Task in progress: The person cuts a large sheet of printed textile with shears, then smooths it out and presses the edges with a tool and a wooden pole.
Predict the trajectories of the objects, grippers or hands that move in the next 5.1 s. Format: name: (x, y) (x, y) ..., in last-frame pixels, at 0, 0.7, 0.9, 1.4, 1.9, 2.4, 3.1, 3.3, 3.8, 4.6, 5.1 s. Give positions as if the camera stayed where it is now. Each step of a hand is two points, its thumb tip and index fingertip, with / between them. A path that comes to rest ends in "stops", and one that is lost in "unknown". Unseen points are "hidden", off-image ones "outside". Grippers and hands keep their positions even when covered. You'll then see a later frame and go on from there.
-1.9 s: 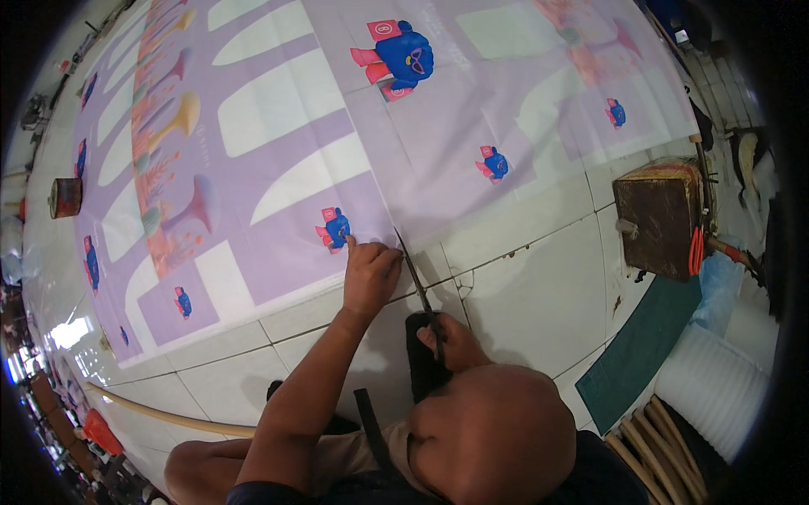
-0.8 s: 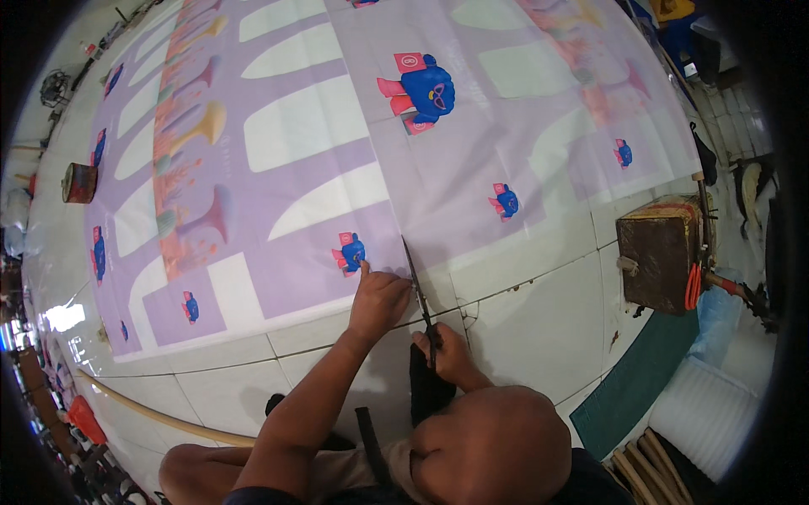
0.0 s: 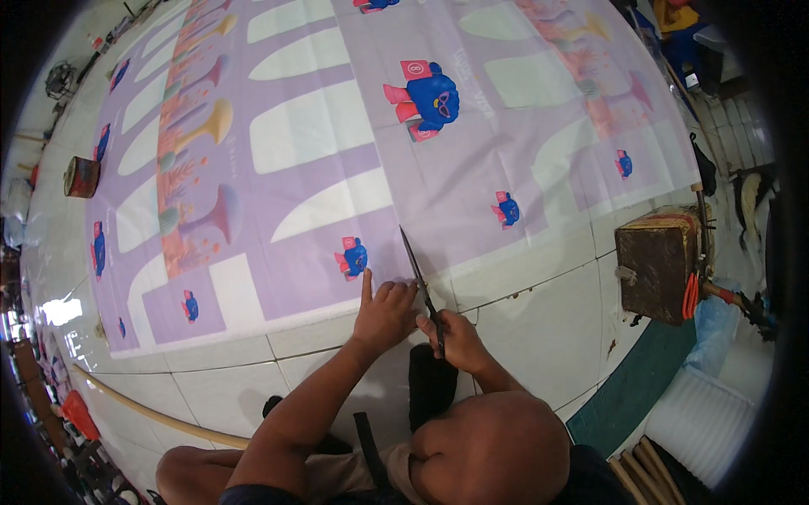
large black shears: (423, 290) (416, 274) (410, 259) (400, 222) (386, 169) (372, 124) (353, 69) (350, 59) (347, 54) (351, 59) (357, 67)
left hand: (413, 320)/(413, 284) (419, 318)/(413, 290) (420, 321)/(415, 290) (425, 322)/(416, 290) (428, 323)/(420, 289) (428, 331)/(423, 294) (428, 333)/(422, 297) (426, 333)/(421, 299) (419, 273)/(409, 228) (372, 135)/(344, 107) (377, 148)/(350, 124)
right hand: (419, 320)/(431, 337) (408, 307)/(421, 318) (403, 292)/(414, 302) (391, 251)/(410, 269) (377, 192)/(398, 220) (361, 142)/(381, 171) (340, 78)/(359, 102) (334, 67)/(354, 89) (333, 61)/(350, 87) (339, 70)/(359, 92) (346, 80)/(359, 97)

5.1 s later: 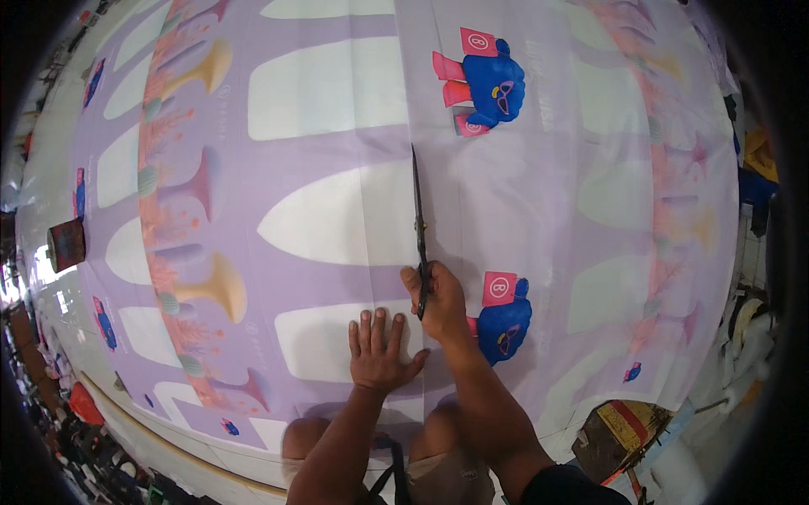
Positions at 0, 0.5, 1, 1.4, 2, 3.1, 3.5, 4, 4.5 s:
large black shears: (420, 229) (409, 167) (401, 102) (400, 84) (395, 44) (391, 46) (392, 42) (393, 36) outside
left hand: (421, 350)/(396, 317) (421, 354)/(395, 321) (419, 356)/(396, 324) (420, 357)/(396, 324) (418, 358)/(394, 323) (402, 144)/(360, 92) (403, 147)/(359, 94) stops
right hand: (402, 271)/(414, 286) (390, 202)/(410, 228) (380, 126)/(403, 159) (376, 105)/(401, 141) (375, 54)/(394, 95) (374, 65)/(394, 97) (376, 60)/(391, 96) (376, 56)/(394, 83) (370, 3)/(387, 35)

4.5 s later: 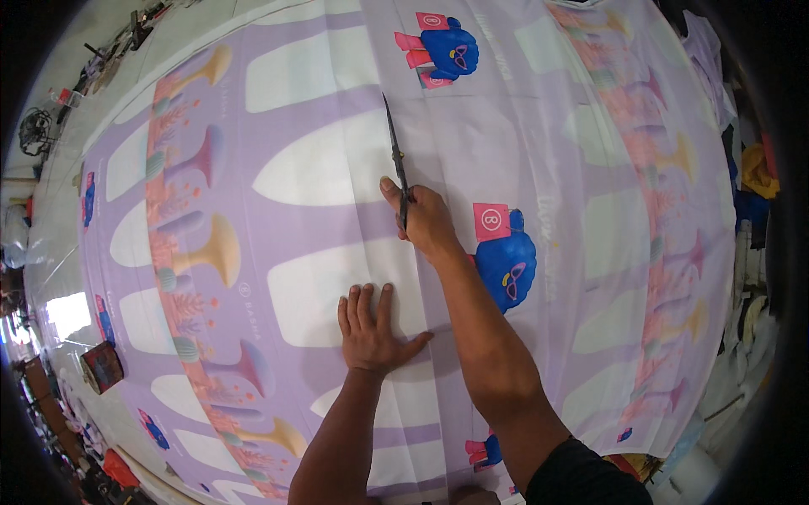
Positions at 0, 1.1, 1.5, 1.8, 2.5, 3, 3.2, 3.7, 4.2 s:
large black shears: (398, 159) (384, 105) (381, 94) (378, 62) (372, 29) (364, 3) outside (573, 282) (535, 394)
left hand: (426, 335)/(385, 287) (426, 339)/(385, 292) (425, 341)/(387, 294) (428, 340)/(389, 294) (431, 348)/(394, 303) (434, 347)/(396, 309) (437, 345)/(400, 307) (443, 339)/(411, 293) (426, 327)/(389, 279)
right hand: (382, 181)/(403, 215) (368, 111)/(389, 151) (364, 107)/(388, 136) (361, 67)/(380, 104) (354, 32)/(371, 61) (344, 4)/(365, 21) outside/(373, 18) (546, 308)/(555, 294) (511, 409)/(539, 401)

